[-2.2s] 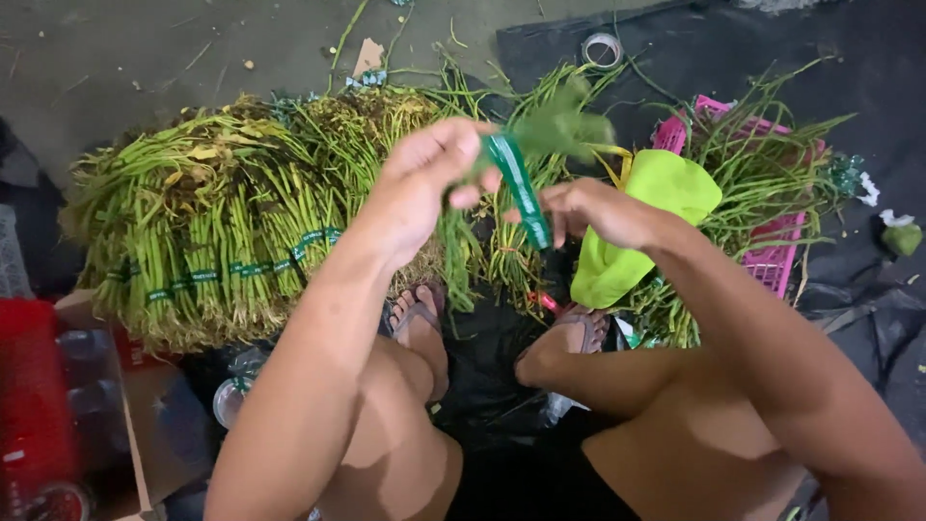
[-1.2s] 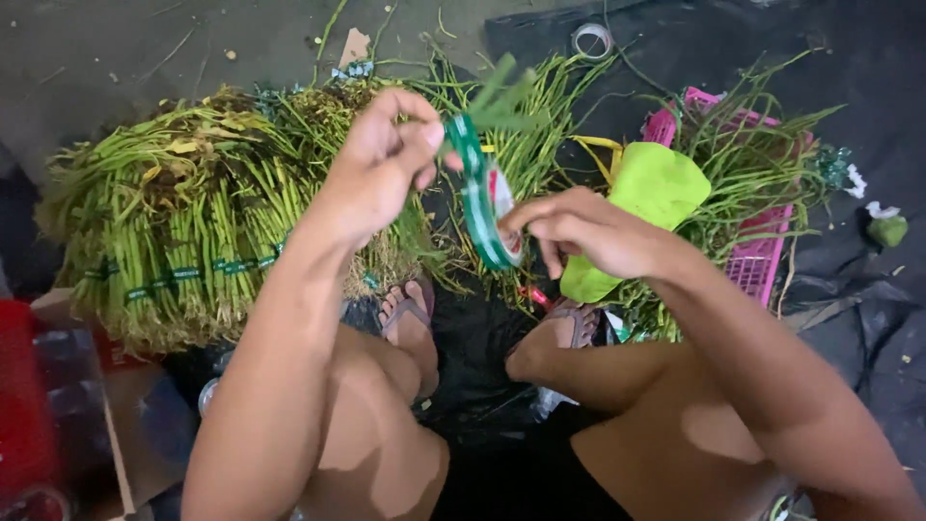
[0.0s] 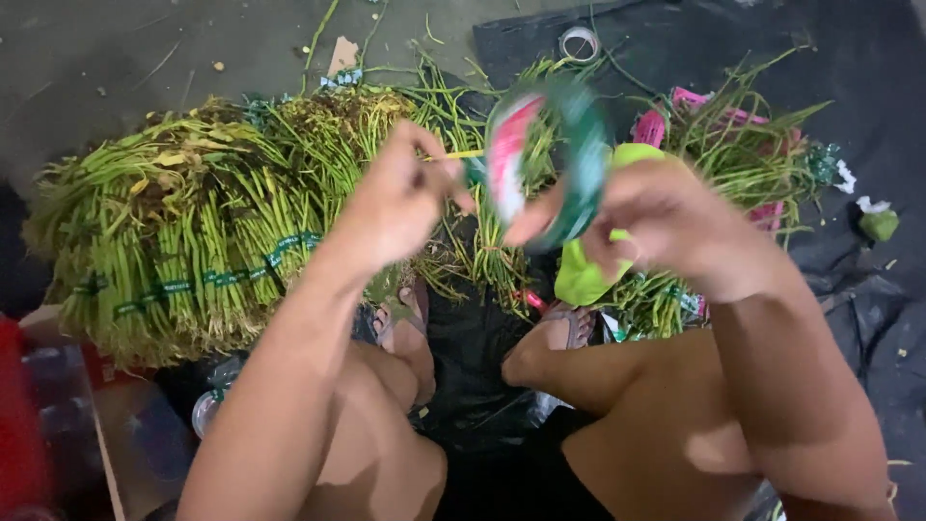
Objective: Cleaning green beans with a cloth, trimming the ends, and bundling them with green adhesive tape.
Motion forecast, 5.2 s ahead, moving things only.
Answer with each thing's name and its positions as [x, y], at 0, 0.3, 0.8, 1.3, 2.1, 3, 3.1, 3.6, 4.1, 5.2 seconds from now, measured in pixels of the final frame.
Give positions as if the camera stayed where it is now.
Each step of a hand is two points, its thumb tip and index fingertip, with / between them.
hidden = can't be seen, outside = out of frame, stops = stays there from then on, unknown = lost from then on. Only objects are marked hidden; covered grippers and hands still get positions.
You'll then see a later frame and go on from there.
small bunch of green beans: [451, 177] [449, 192] [513, 286] [437, 172] [515, 276] [443, 185] [447, 179] [444, 151] [399, 149] [500, 191]
roll of green printed tape: [546, 164] [477, 234] [547, 140] [513, 230] [536, 164] [527, 153] [534, 153] [522, 181] [512, 165] [537, 268]
left hand: [445, 176]/[457, 168] [448, 169]/[456, 188] [527, 281]/[523, 293] [434, 151]/[448, 152] [538, 266]/[544, 276] [453, 173]/[465, 153] [456, 172]/[471, 150] [445, 129]/[458, 126] [388, 96]/[405, 88] [514, 192]/[523, 176]
right hand: [609, 230]/[531, 234] [520, 267]/[479, 260] [561, 153]/[519, 115] [585, 261]/[508, 279] [559, 128]/[513, 139] [573, 186]/[546, 191] [578, 181]/[546, 192] [528, 226]/[534, 216] [542, 185]/[537, 199] [507, 241]/[521, 280]

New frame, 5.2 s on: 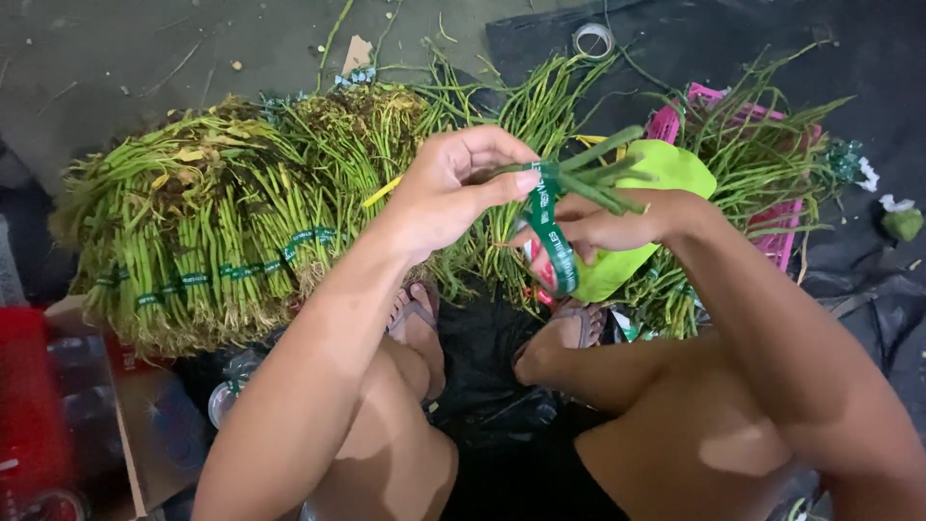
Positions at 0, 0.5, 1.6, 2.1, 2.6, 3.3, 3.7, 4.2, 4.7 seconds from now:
small bunch of green beans: [514, 182] [522, 207] [451, 144] [458, 126] [457, 126] [448, 125] [455, 150] [454, 144] [479, 148]
roll of green printed tape: [550, 260] [552, 174] [522, 136] [526, 138] [519, 140] [531, 136] [546, 155] [531, 160] [515, 197]
left hand: [528, 183]/[537, 167] [542, 217]/[543, 201] [475, 144]/[479, 117] [476, 127]/[476, 117] [466, 121]/[469, 83] [451, 121]/[455, 67] [457, 159]/[463, 95] [478, 130]/[475, 111] [486, 138]/[494, 123]
right hand: [520, 233]/[533, 273] [545, 182]/[523, 192] [545, 193]/[503, 169] [562, 198]/[520, 181] [554, 172]/[516, 174] [575, 155]/[547, 160] [579, 152]/[564, 177] [565, 167]/[554, 187] [529, 206]/[505, 197]

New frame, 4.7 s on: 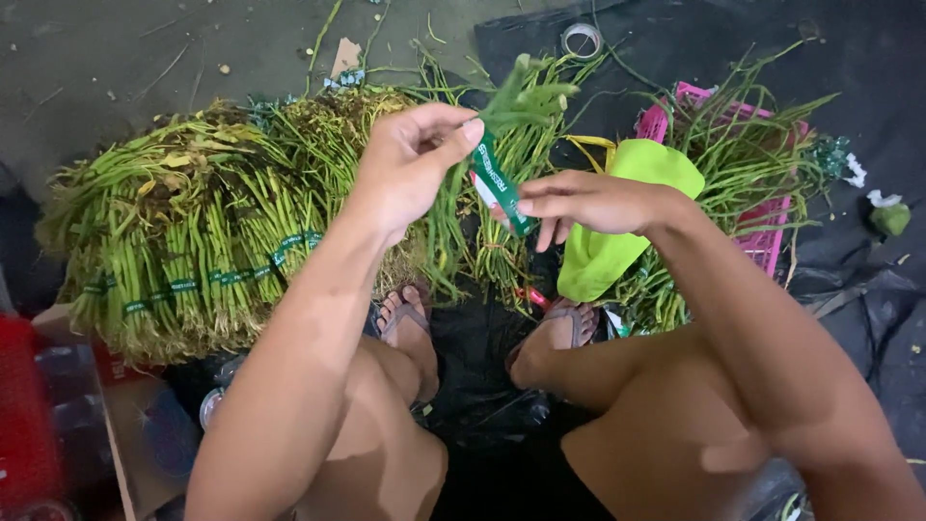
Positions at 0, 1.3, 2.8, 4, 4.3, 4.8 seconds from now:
small bunch of green beans: [463, 152] [457, 168] [520, 235] [468, 215] [470, 208] [447, 166]
roll of green printed tape: [502, 200] [492, 201] [551, 128] [467, 254] [479, 236] [494, 194]
left hand: [470, 142]/[478, 127] [471, 184]/[486, 143] [542, 260]/[553, 237] [481, 215]/[480, 203] [494, 196]/[493, 174] [463, 168]/[474, 141]
right hand: [515, 209]/[493, 200] [478, 218]/[489, 184] [578, 143]/[549, 109] [543, 186]/[526, 185] [539, 226]/[520, 173] [459, 228]/[523, 224]

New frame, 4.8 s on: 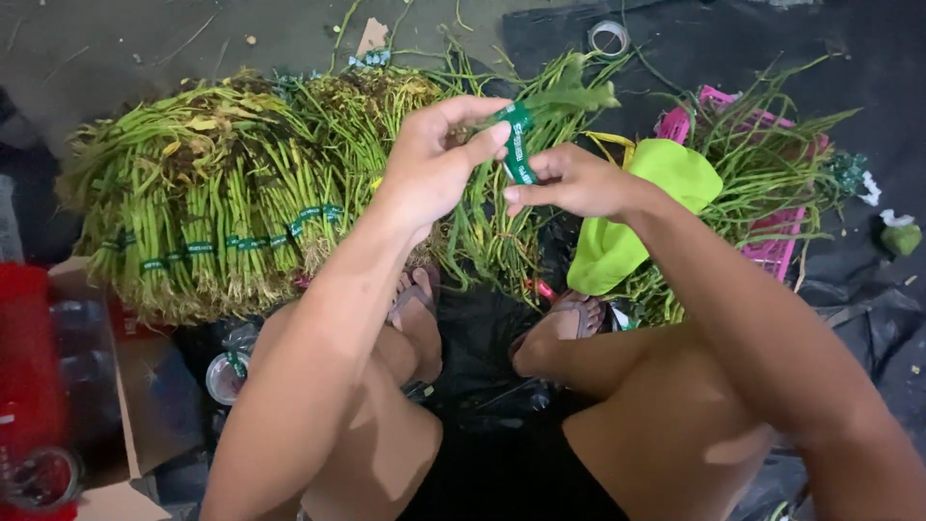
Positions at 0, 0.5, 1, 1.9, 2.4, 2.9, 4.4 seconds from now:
small bunch of green beans: [480, 137] [487, 239] [440, 179] [408, 177] [356, 153] [320, 165] [476, 151]
roll of green printed tape: [521, 171] [541, 131] [529, 137] [511, 167] [458, 188] [396, 210] hidden
red utility knife: [544, 289] [544, 289] [544, 289] [544, 289] [544, 289] [544, 289] [530, 257]
left hand: [496, 139]/[508, 115] [511, 252]/[516, 237] [458, 159]/[437, 154] [448, 165]/[441, 167] [396, 145]/[373, 119] [359, 163]/[338, 134] [494, 177]/[494, 150]
right hand: [484, 202]/[547, 203] [559, 176]/[532, 93] [597, 197]/[562, 173] [519, 188]/[524, 173] [477, 218]/[473, 206] [402, 258]/[412, 206] [529, 271]/[532, 267]

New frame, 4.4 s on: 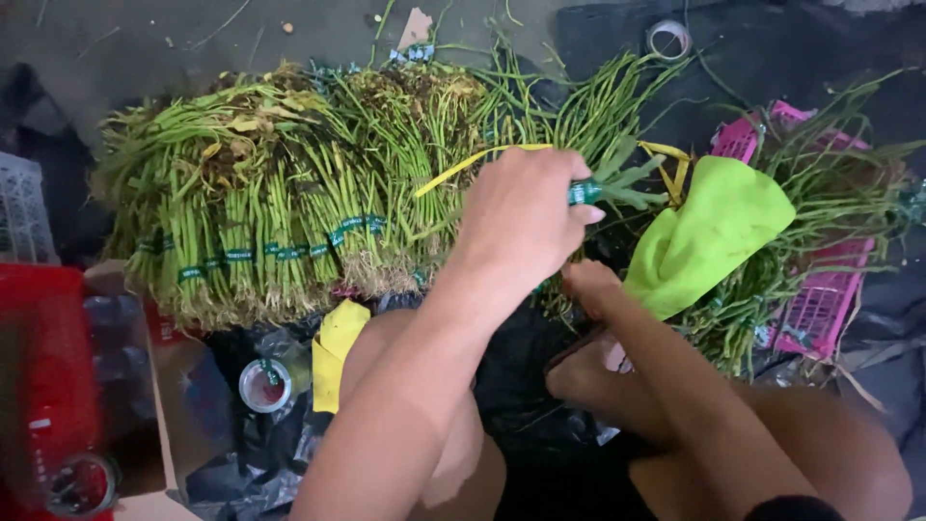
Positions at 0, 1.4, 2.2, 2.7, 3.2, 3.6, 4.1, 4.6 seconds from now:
small bunch of green beans: [567, 195] [534, 167] [523, 171] [525, 172] [551, 169] [605, 152] [623, 154] [606, 141]
roll of green printed tape: hidden [548, 234] [535, 240] [542, 215] [560, 238] [587, 229] [613, 207] [610, 189]
red utility knife: [569, 271] [797, 168] [766, 110] [798, 113] [710, 142] [668, 173] [646, 202] [651, 191]
left hand: [587, 227]/[587, 195] [580, 183]/[568, 147] [566, 191]/[551, 153] [568, 191]/[549, 148] [600, 187]/[585, 145] [657, 171]/[633, 124] [676, 166]/[657, 124] [653, 156]/[634, 119]
right hand: [568, 287]/[572, 281] [810, 166]/[820, 168] [759, 142]/[788, 134] [802, 138]/[788, 111] [702, 164]/[679, 169] [659, 177]/[638, 186] [642, 179]/[609, 177] [644, 187]/[630, 202]

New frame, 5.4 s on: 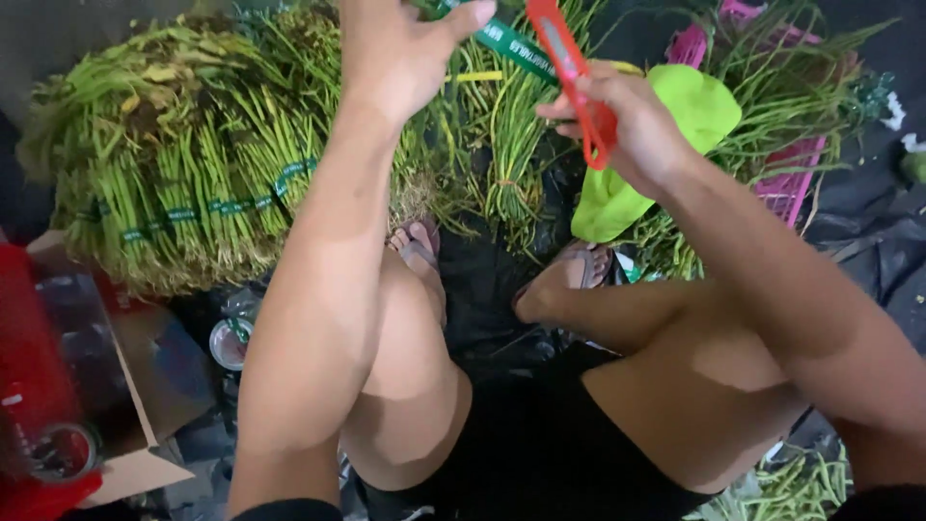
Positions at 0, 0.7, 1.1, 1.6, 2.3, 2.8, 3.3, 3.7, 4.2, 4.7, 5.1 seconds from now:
small bunch of green beans: [431, 12] outside outside outside outside outside outside outside [424, 1] [406, 11] [419, 8]
roll of green printed tape: [547, 69] [544, 74] [541, 68] [538, 67] [543, 61] [543, 53] [533, 74] [522, 130] [512, 185] [512, 205] [512, 205]
red utility knife: [570, 75] [539, 102] [529, 97] [528, 99] [530, 103] [529, 95] [520, 119] [532, 144] [513, 172] [542, 147] [525, 180]
left hand: [483, 7]/outside outside outside outside outside outside outside outside outside outside outside
right hand: [574, 90]/[552, 95] [548, 118]/[536, 146] [538, 125]/[533, 152] [533, 127]/[529, 153] [536, 130]/[538, 159] [531, 127]/[541, 155] [527, 137]/[534, 163] [539, 171]/[570, 176] [533, 208]/[524, 201] [572, 174]/[555, 158] [553, 212]/[526, 198]

